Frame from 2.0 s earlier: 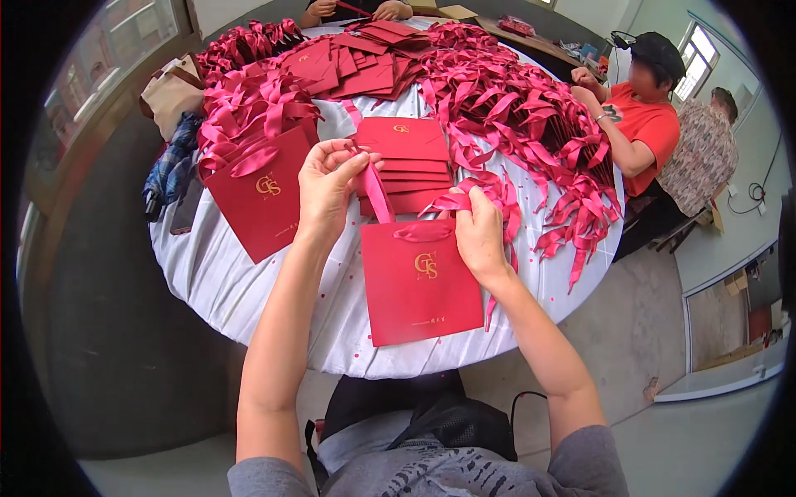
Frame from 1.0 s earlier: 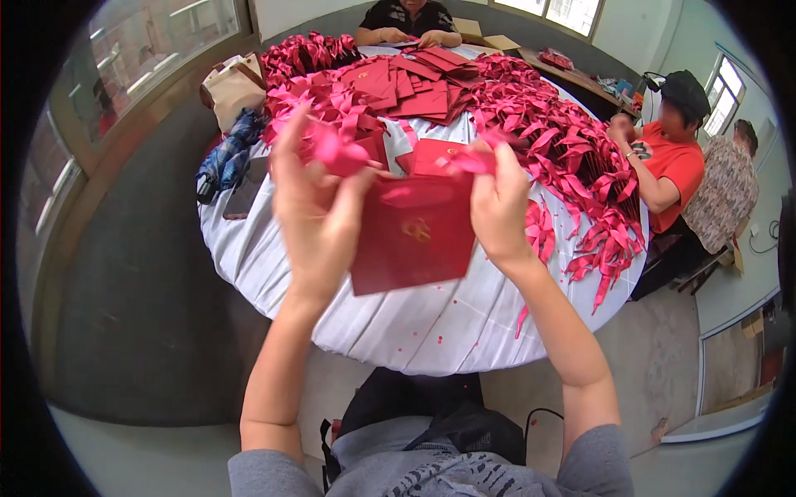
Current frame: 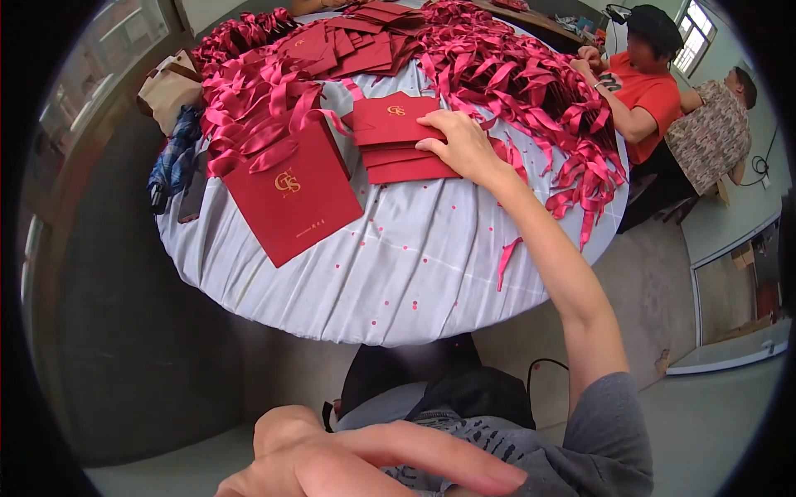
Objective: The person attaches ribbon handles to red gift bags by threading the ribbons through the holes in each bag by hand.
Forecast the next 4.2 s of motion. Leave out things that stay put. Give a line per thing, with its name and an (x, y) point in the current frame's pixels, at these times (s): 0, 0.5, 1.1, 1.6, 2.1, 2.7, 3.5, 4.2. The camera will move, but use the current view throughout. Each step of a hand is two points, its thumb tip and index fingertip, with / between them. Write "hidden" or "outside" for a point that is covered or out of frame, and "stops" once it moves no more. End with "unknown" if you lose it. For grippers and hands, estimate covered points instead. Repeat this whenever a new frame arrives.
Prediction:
red gift bag with gold logo: (396, 121) (467, 197) (506, 241) (506, 241) (453, 261) (536, 239) (485, 236) (480, 234)
pink satin ribbon: (506, 258) (506, 258) (506, 258) (554, 214) (536, 232) (510, 235) (505, 221) (480, 238)
left hand: outside/(177, 433) (394, 441)/(288, 317) (456, 339)/(424, 211) (410, 233)/(419, 188) (395, 241)/(385, 220) (435, 246)/(445, 225) (422, 200)/(426, 199) (425, 197)/(430, 197)
right hand: (420, 146)/(425, 122) (529, 221)/(515, 191) (530, 252)/(516, 227) (572, 224)/(569, 207) (571, 202)/(556, 203) (497, 237)/(505, 215) (483, 211)/(486, 204) (458, 218)/(468, 226)

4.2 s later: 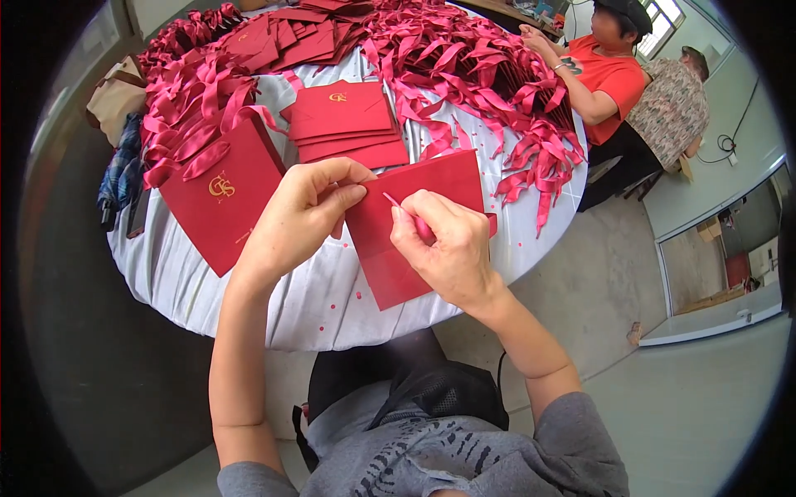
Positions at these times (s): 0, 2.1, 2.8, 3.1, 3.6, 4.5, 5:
red gift bag with gold logo: (410, 232) (547, 229) (556, 229) (569, 225) (519, 202) (477, 190) (464, 194)
pink satin ribbon: (425, 230) (444, 253) (407, 211) (393, 212) (415, 297) (437, 258) (473, 215)
left hand: (362, 191)/(369, 190) (378, 195)/(376, 177) (386, 204)/(398, 181) (389, 214)/(410, 192) (333, 193)/(349, 173) (376, 199)/(408, 164) (405, 163)/(410, 149)
right hand: (400, 210)/(411, 218) (388, 176)/(385, 174) (352, 98)/(352, 101) (348, 65)/(342, 67) (364, 214)/(391, 203) (494, 290)/(491, 285) (552, 249)/(553, 236)

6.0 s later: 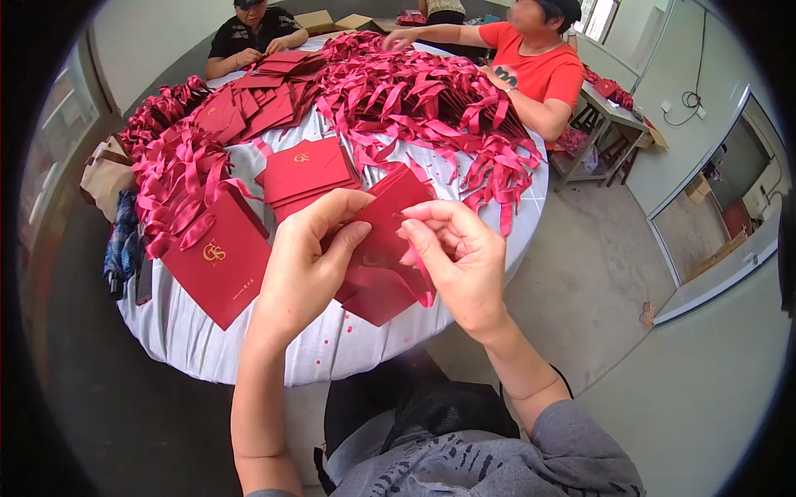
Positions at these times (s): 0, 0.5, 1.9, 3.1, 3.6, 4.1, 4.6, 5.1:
red gift bag with gold logo: (386, 252) (387, 253) (382, 277) (391, 251) (388, 255) (357, 265) (359, 292) (372, 289)
pink satin ribbon: (420, 280) (380, 270) (321, 240) (377, 188) (379, 186) (360, 271) (347, 272) (314, 226)
left hand: (363, 228)/(369, 210) (374, 233)/(373, 210) (360, 255)/(373, 229) (375, 250)/(374, 240) (369, 246)/(369, 235) (313, 224)/(312, 241) (296, 205)/(295, 215) (313, 245)/(295, 224)
right hand: (407, 227)/(412, 217) (399, 233)/(411, 231) (380, 244)/(400, 223) (379, 136)/(375, 146) (377, 218)/(371, 217) (365, 200)/(366, 204) (360, 209)/(361, 205) (365, 207)/(373, 216)

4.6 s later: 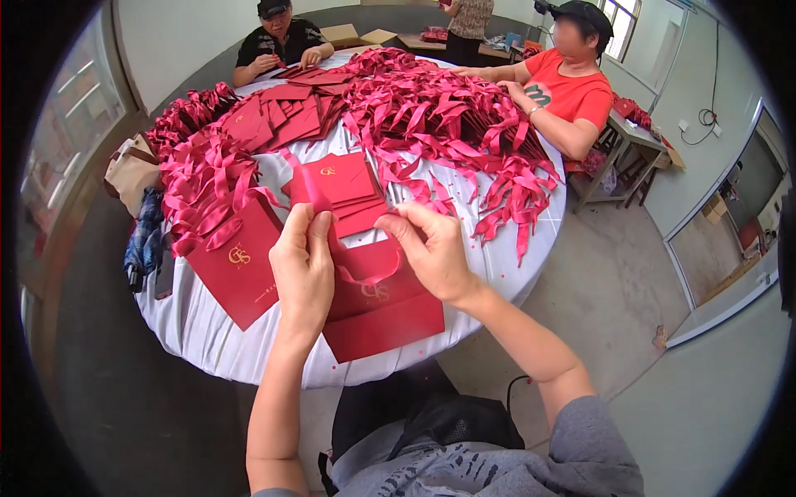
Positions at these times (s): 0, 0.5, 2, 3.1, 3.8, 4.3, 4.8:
red gift bag with gold logo: (379, 301) (392, 299) (390, 306) (362, 281) (358, 281) (365, 300) (353, 284)
pink satin ribbon: (369, 281) (340, 235) (378, 261) (363, 242) (357, 244) (317, 238) (305, 241)
left hand: (324, 214)/(322, 223) (338, 253)/(322, 233) (426, 333)/(405, 274) (306, 218)/(322, 230) (378, 292)/(353, 234) (320, 264)/(333, 261) (318, 278)/(303, 250)
right hand: (385, 222)/(386, 218) (389, 221)/(396, 229) (416, 232)/(411, 223) (412, 199)/(408, 197) (356, 227)/(340, 222) (382, 250)/(376, 232) (387, 262)/(376, 248)

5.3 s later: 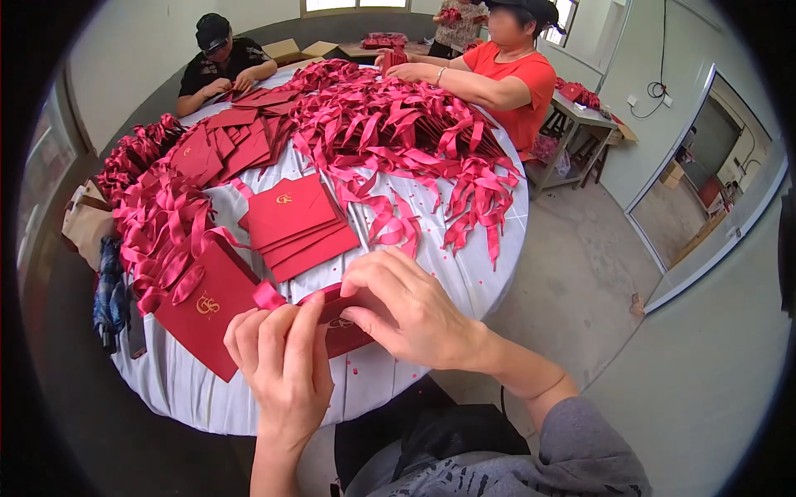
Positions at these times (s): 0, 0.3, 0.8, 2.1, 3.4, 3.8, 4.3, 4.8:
red gift bag with gold logo: (340, 326) (338, 323) (331, 325) (329, 298) (321, 298) (318, 295) (315, 272) (338, 270)
pink satin ribbon: (267, 296) (266, 298) (264, 307) (253, 282) hidden hidden (253, 267) (256, 280)
pink satin ribbon: hidden hidden hidden (402, 241) (335, 276) (331, 282) (382, 265) (394, 295)
left hand: (316, 328)/(316, 301) (317, 327)/(317, 314) (294, 344)/(305, 316) (280, 311)/(284, 298) (283, 277)/(286, 263) (286, 285)/(284, 267) (285, 291)/(283, 270) (286, 300)/(288, 279)
right hand: (354, 311)/(355, 287) (356, 312)/(360, 294) (354, 312)/(355, 296) (408, 217)/(402, 212) (309, 274)/(312, 266) (305, 277)/(310, 273) (301, 292)/(306, 281) (299, 295)/(303, 289)

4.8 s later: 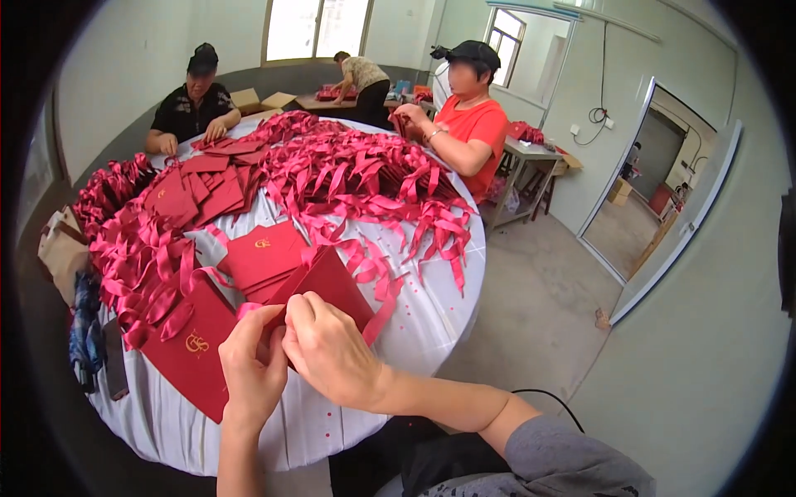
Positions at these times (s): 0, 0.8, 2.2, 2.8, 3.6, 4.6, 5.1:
red gift bag with gold logo: (326, 298) (330, 298) (336, 319) (346, 307) (337, 335) (354, 321) (354, 300)
pink satin ribbon: (249, 311) (254, 310) hidden (286, 308) (285, 292) hidden hidden
pink satin ribbon: (379, 317) (388, 316) hidden (313, 268) (340, 318) (373, 337) (386, 306)
left hand: (278, 330)/(280, 309) (284, 326)/(287, 308) (336, 324)/(326, 301) (338, 328)/(334, 306) (319, 321)/(316, 307) (315, 308)/(323, 287) (327, 279)/(327, 261)
right hand: (291, 324)/(297, 316) (296, 311)/(303, 307) (337, 301)/(337, 297) (303, 223)/(303, 229) (340, 329)/(350, 310) (426, 347)/(421, 343) (455, 304)/(454, 299)

